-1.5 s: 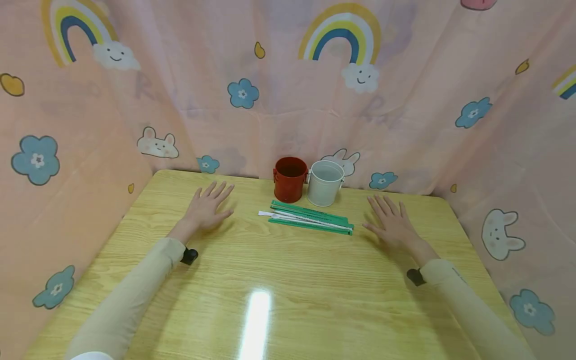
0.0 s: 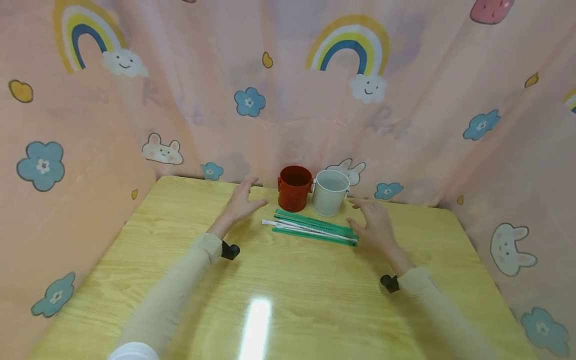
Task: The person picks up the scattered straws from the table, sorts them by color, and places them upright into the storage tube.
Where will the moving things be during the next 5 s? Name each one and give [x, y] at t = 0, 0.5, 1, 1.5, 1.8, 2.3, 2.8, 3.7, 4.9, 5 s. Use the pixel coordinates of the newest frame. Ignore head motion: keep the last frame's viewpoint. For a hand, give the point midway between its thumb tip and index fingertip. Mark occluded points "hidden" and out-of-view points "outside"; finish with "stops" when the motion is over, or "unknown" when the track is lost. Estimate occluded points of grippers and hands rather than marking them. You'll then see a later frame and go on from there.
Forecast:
green wrapped straw: [314, 220] [314, 220] [314, 220] [314, 220] [314, 220] [314, 223] [315, 225] [325, 217] [329, 172] [329, 168]
left hand: [271, 188] [279, 185] [286, 182] [294, 183] [295, 183] stops
right hand: [356, 209] [344, 213] [335, 218] [336, 218] [334, 220] [334, 225] [334, 228] [345, 226] [338, 185] [338, 180]

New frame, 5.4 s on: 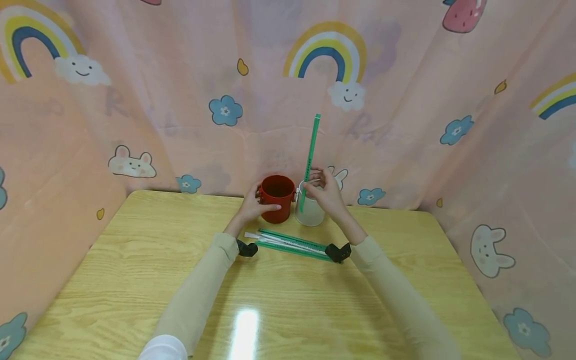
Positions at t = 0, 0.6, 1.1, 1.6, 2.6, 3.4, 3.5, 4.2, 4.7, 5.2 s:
green wrapped straw: [310, 163] [308, 153] [302, 162] [292, 181] stops
right hand: [314, 176] [307, 166] [300, 175] [303, 178] [320, 183] [317, 212] [316, 216] [314, 236] stops

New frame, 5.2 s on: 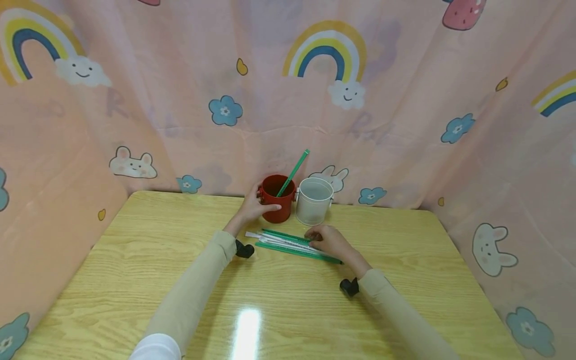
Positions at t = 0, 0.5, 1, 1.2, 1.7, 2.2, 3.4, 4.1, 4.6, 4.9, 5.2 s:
green wrapped straw: [302, 239] [305, 238] [308, 236] [310, 233] [312, 218] [312, 201] [306, 156] [300, 164] [293, 173] [297, 180] [297, 180]
right hand: [315, 239] [316, 239] [321, 239] [321, 235] [321, 221] [320, 207] [309, 168] [302, 170] [300, 176] [300, 178] [298, 184]

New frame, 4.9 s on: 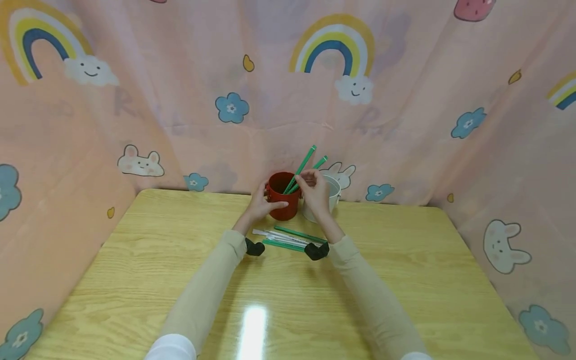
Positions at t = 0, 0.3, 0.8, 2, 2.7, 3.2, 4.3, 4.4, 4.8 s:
green wrapped straw: [314, 238] [314, 238] [314, 238] [314, 238] [314, 237] [313, 237] [320, 229] [321, 226] [324, 220]
right hand: [307, 175] [305, 182] [310, 195] [319, 232] [321, 235] [321, 236] [325, 228] [327, 226] [330, 220]

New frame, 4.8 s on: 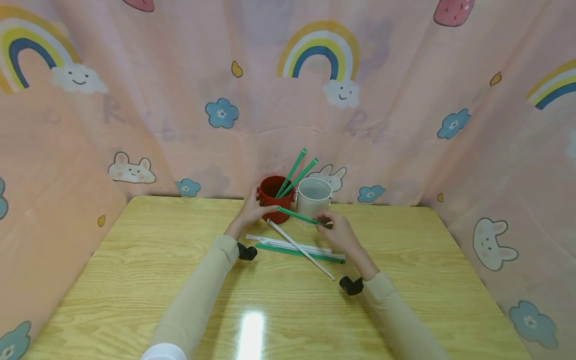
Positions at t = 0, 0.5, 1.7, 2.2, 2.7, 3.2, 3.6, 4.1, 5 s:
green wrapped straw: [316, 222] [315, 210] [310, 178] [312, 164] [307, 158] [303, 166] [302, 168] [302, 169] [293, 176]
right hand: [322, 221] [322, 211] [322, 181] [320, 168] [313, 163] [309, 168] [309, 172] [307, 175] [304, 177]

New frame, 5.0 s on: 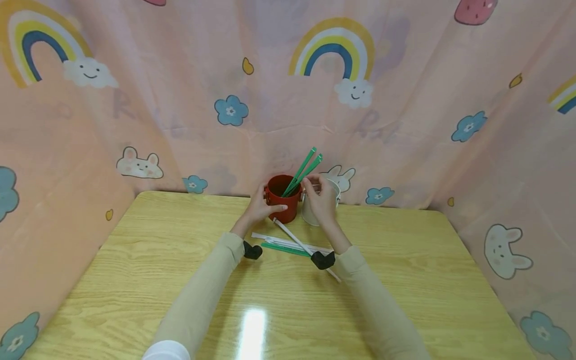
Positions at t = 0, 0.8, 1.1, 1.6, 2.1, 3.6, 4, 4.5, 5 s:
green wrapped straw: [304, 253] [304, 253] [304, 253] [304, 253] [304, 253] [304, 256] [311, 252] [316, 230] [310, 213]
right hand: [313, 177] [307, 217] [309, 237] [313, 247] [313, 241] [310, 256] [316, 251] [319, 229] [316, 211]

